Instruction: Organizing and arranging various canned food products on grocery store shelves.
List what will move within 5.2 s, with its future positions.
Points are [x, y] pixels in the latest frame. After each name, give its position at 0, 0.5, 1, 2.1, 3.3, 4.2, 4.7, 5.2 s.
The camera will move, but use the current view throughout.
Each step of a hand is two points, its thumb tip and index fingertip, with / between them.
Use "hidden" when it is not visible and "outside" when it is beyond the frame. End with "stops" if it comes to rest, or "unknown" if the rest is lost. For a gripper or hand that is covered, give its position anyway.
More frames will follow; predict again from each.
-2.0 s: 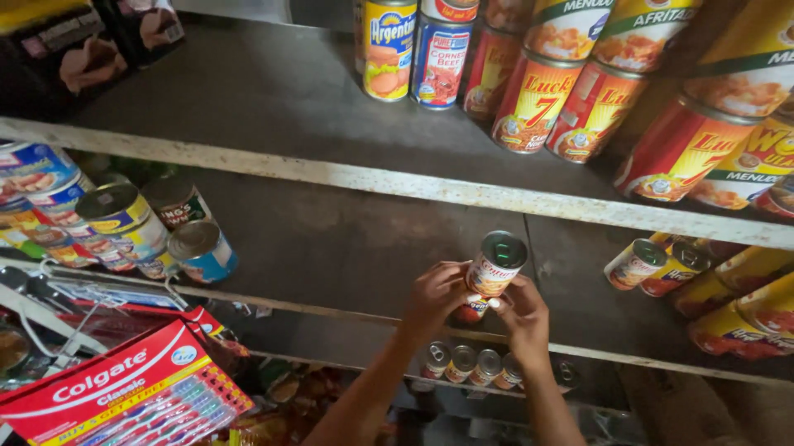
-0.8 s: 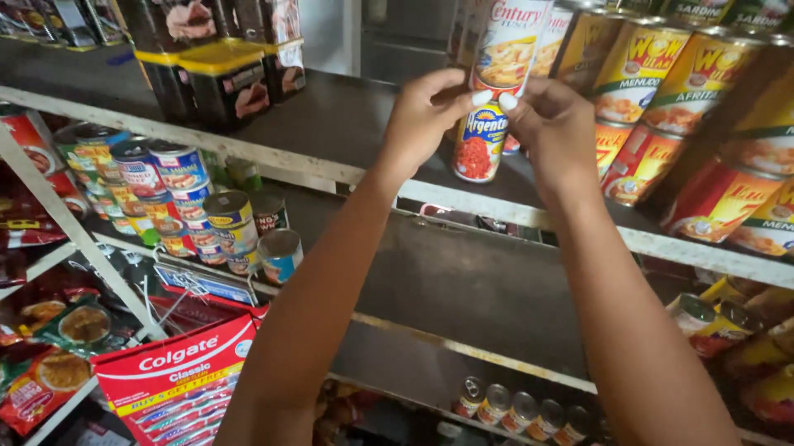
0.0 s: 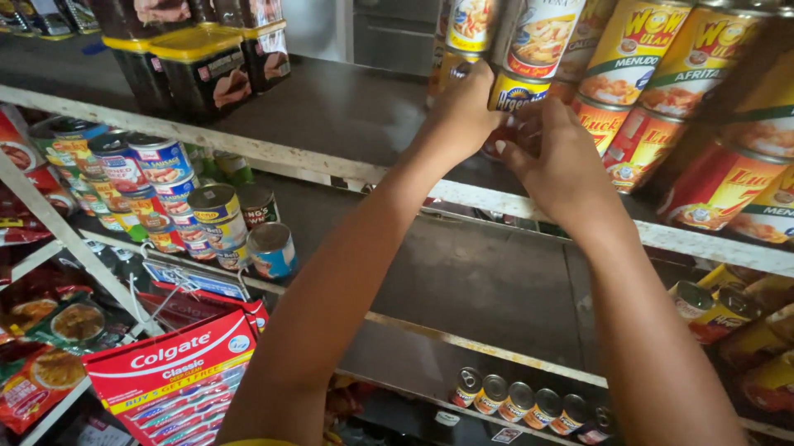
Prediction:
Century Tuna and Argentina two-can stack: [527, 72] [543, 65] [532, 90] stops
white Century Tuna can: [686, 301] [686, 301] [686, 301] [675, 303] [481, 254] [485, 262] [512, 269] [528, 60]
yellow Argentina corned beef can: [722, 316] [722, 316] [722, 316] [697, 317] [472, 297] [468, 303] [481, 314] [492, 139]
left hand: [502, 110]/[487, 82] [520, 104]/[505, 65] [632, 329]/[648, 318] [674, 319]/[663, 286] [487, 273]/[471, 234] [466, 285]/[464, 262] [485, 310]/[479, 267] [504, 90]/[493, 70]
right hand: [505, 149]/[523, 119] [529, 143]/[547, 108] [630, 314]/[641, 288] [714, 299]/[709, 292] [469, 288]/[502, 230] [488, 303]/[495, 277] [515, 316]/[525, 289] [534, 95]/[549, 74]

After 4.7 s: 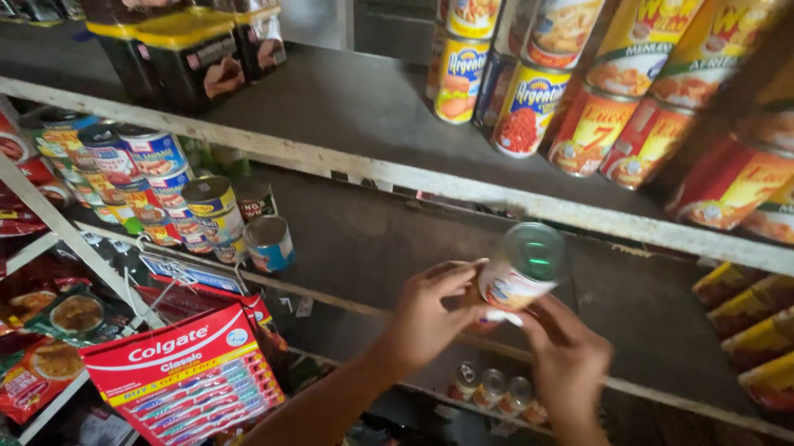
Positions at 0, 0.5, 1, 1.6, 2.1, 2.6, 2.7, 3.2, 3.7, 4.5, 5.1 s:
white Century Tuna can: [521, 268] [545, 45] [519, 16] [495, 4] [508, 22] [508, 22] [508, 22] hidden hidden hidden hidden
yellow Argentina corned beef can: [488, 313] [501, 134] [488, 120] [476, 92] stops
stack of two Argentina corned beef cans: outside outside outside outside outside outside outside outside outside [654, 299] [591, 285]
stack of two Argentina corned beef cans: outside outside outside outside outside outside outside outside outside outside [695, 316]
left hand: [491, 309]/[486, 265] [516, 79]/[505, 57] [487, 119]/[479, 86] [470, 117]/[459, 83] [478, 94]/[448, 28] [631, 299]/[647, 280] [668, 316]/[686, 296] outside outside [660, 315]/[639, 286] [596, 298]/[579, 276]
right hand: [522, 315]/[534, 287] [549, 85]/[566, 61] [509, 119]/[541, 93] [473, 150]/[486, 117] [494, 139]/[507, 94] [636, 310]/[651, 284] [690, 328]/[703, 304] outside outside outside [686, 324]/[717, 321]

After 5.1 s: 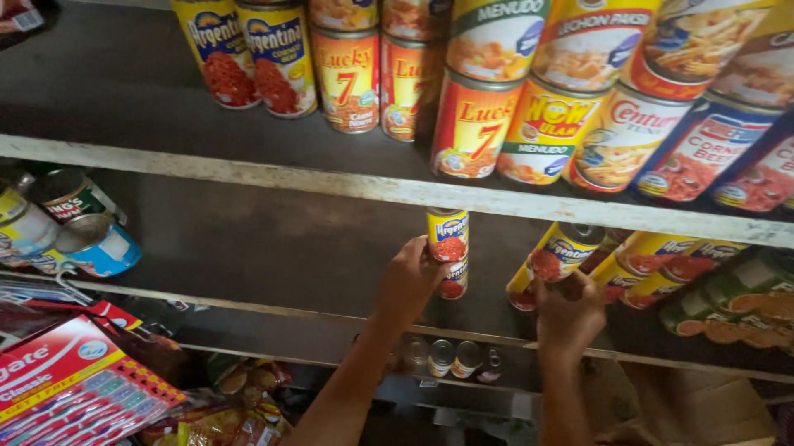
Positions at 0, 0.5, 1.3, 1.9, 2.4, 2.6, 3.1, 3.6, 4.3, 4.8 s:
stack of two Argentina corned beef cans: [449, 251] [418, 244] [417, 248] [410, 247] stops
stack of two Argentina corned beef cans: [551, 266] [489, 252] [485, 254] [485, 255] [511, 263] [521, 297] [317, 59] [243, 26] [332, 20] [405, 41]
left hand: [450, 264]/[435, 245] [417, 257]/[405, 237] [414, 257]/[410, 235] [471, 294]/[461, 263] [489, 288]/[478, 256] [492, 335]/[467, 294] [285, 76]/[261, 15] [235, 39]/[232, 14] [330, 56]/[322, 42] [407, 61]/[386, 44]
right hand: [537, 277]/[563, 270] [478, 261]/[510, 254] [483, 269]/[492, 249] [493, 274]/[494, 251] [525, 288]/[523, 274] [542, 327]/[548, 297] [378, 79]/[374, 20] [243, 42]/[246, 19] [348, 136]/[341, 45] [404, 143]/[411, 50]

